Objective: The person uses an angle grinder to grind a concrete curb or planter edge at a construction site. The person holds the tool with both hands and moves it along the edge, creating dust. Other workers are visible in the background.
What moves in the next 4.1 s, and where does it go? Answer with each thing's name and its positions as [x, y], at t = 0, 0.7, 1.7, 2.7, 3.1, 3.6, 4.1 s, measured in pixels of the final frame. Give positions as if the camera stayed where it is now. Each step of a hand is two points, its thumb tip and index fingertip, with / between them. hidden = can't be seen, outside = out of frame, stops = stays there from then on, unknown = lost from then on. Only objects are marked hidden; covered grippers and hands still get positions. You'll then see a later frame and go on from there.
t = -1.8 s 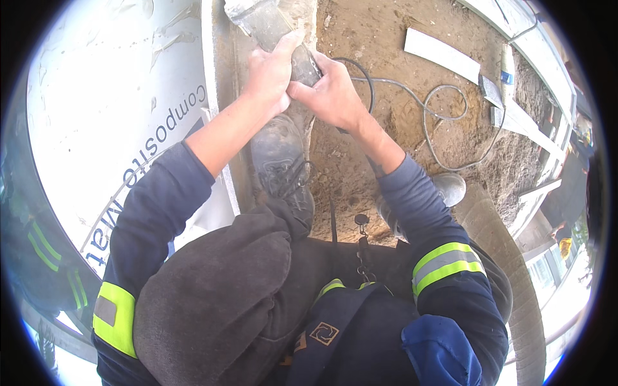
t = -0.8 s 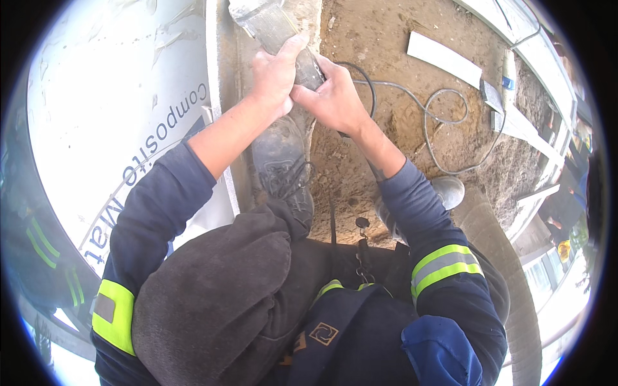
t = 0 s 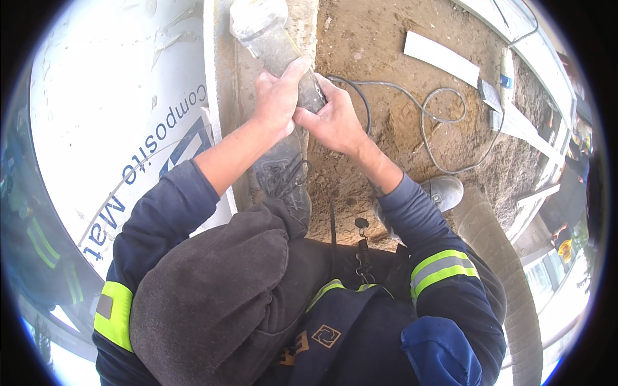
dusty gray corded angle grinder: [282, 54] [275, 43] [275, 48] [279, 61] [276, 49] [282, 71] [280, 65]
left hand: [304, 61]/[306, 60] [296, 43]/[297, 43] [297, 49]/[300, 47] [303, 63]/[304, 60] [297, 51]/[300, 51] [307, 77]/[308, 73] [301, 66]/[304, 65]
right hand: [294, 110]/[302, 76] [288, 97]/[298, 67] [288, 102]/[298, 73] [292, 113]/[300, 83] [286, 101]/[294, 75] [295, 126]/[305, 97] [292, 117]/[300, 89]

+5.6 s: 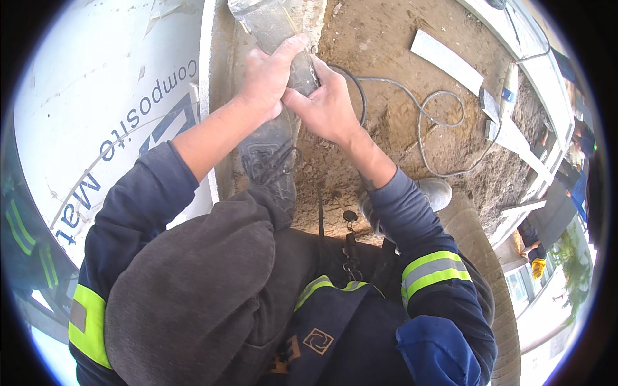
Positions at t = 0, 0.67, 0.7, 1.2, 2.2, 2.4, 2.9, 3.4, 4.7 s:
dusty gray corded angle grinder: [279, 38] [282, 61] [281, 61] [279, 38] [282, 56] [281, 51] [281, 50] [284, 65] [281, 65]
left hand: [301, 38]/[303, 42] [304, 69]/[304, 67] [305, 68]/[304, 67] [305, 42]/[306, 42] [310, 64]/[308, 61] [307, 56]/[307, 56] [310, 60]/[309, 57] [312, 76]/[311, 72] [307, 75]/[308, 76]
right hand: [284, 93]/[298, 66] [286, 122]/[307, 82] [286, 121]/[307, 81] [287, 96]/[303, 64] [292, 115]/[300, 83] [291, 108]/[300, 78] [293, 110]/[303, 79] [296, 125]/[308, 89] [292, 126]/[304, 93]

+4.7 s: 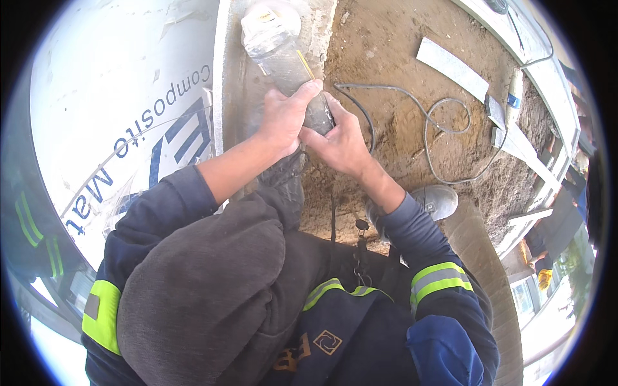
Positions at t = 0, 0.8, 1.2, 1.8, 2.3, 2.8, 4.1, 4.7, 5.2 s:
dusty gray corded angle grinder: [291, 72] [290, 68] [292, 77] [288, 66] [289, 72] [290, 77] [290, 79] [287, 71] [292, 88]
left hand: [315, 81]/[316, 83] [315, 67]/[309, 66] [318, 79]/[313, 80] [312, 64]/[307, 66] [313, 71]/[309, 72] [316, 80]/[311, 80] [317, 83]/[313, 83] [312, 73]/[309, 74] [320, 94]/[316, 94]
right hand: [300, 131]/[313, 99] [303, 128]/[316, 94] [308, 140]/[319, 103] [303, 128]/[314, 92] [306, 135]/[318, 99] [305, 141]/[319, 103] [311, 143]/[322, 103] [308, 134]/[319, 95] [315, 151]/[326, 109]

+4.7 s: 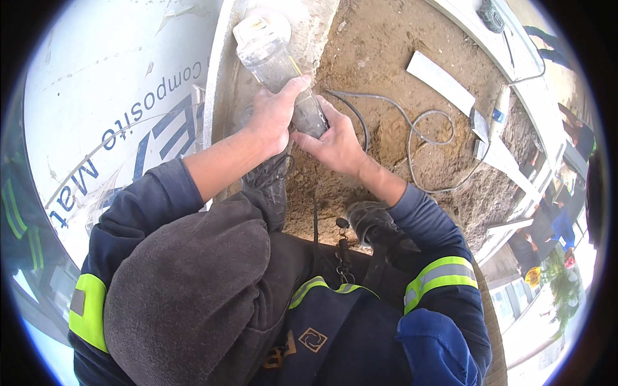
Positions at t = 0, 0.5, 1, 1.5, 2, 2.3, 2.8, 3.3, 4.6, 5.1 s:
dusty gray corded angle grinder: [280, 74] [283, 92] [281, 82] [281, 88] [282, 94] [279, 83] [278, 61] [285, 29] outside outside
left hand: [305, 78]/[301, 79] [311, 99]/[306, 99] [308, 84]/[301, 84] [309, 94]/[304, 92] [309, 99]/[302, 99] [306, 88]/[300, 88] [303, 64]/[298, 66] [309, 28]/[302, 33] outside outside
right hand: [295, 138]/[309, 100] [301, 155]/[314, 114] [299, 144]/[310, 106] [301, 149]/[310, 112] [302, 156]/[310, 116] [301, 147]/[311, 108] [294, 126]/[307, 88] [291, 87]/[302, 64] [340, 9]/outside [320, 14]/outside

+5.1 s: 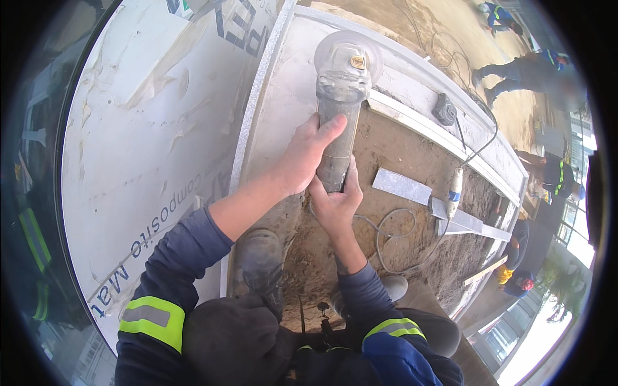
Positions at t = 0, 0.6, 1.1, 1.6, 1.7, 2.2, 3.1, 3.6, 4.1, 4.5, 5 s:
dusty gray corded angle grinder: [340, 111] [319, 111] [290, 111] [274, 118] [272, 113] [309, 114] [327, 125] [338, 133] [346, 143] [331, 215] [306, 267]
left hand: [352, 128]/[343, 116] [329, 133]/[313, 111] [306, 144]/[304, 118] [287, 141]/[287, 117] [285, 137]/[284, 113] [317, 135]/[316, 113] [332, 138]/[331, 124] [343, 150]/[341, 137] [352, 159]/[349, 142] [339, 233]/[338, 207] [314, 279]/[318, 248]
right hand: [310, 174]/[338, 147] [297, 172]/[347, 148] [277, 183]/[319, 151] [267, 203]/[304, 158] [283, 223]/[310, 176] [478, 320]/[495, 313] [473, 364]/[485, 364] [471, 363]/[483, 363] [472, 361]/[487, 362] [469, 360]/[488, 359] [475, 358]/[492, 358]

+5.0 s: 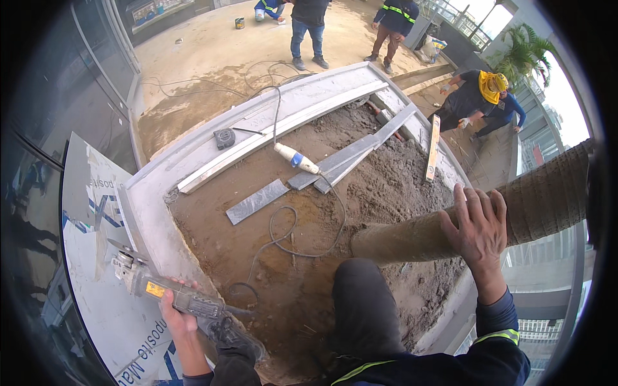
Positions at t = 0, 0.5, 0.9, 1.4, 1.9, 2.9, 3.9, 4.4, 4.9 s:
dusty gray corded angle grinder: [162, 288] [175, 288] [119, 329] [182, 319] [227, 321] [213, 326] [236, 347] [226, 339] [225, 341]
left hand: [167, 290]/[168, 278] [176, 287]/[176, 274] [114, 318]/[116, 303] [176, 312]/[169, 298] [240, 323]/[235, 316] [223, 329]/[215, 319] [232, 336]/[230, 331] [223, 319]/[224, 316] [219, 318]/[221, 317]
right hand: [449, 214]/[461, 186] [443, 220]/[449, 190] [440, 216]/[442, 195] [443, 208]/[447, 184] [463, 186]/[468, 163] [452, 201]/[463, 181] outside/[265, 385] outside/[265, 379] outside/[264, 376]

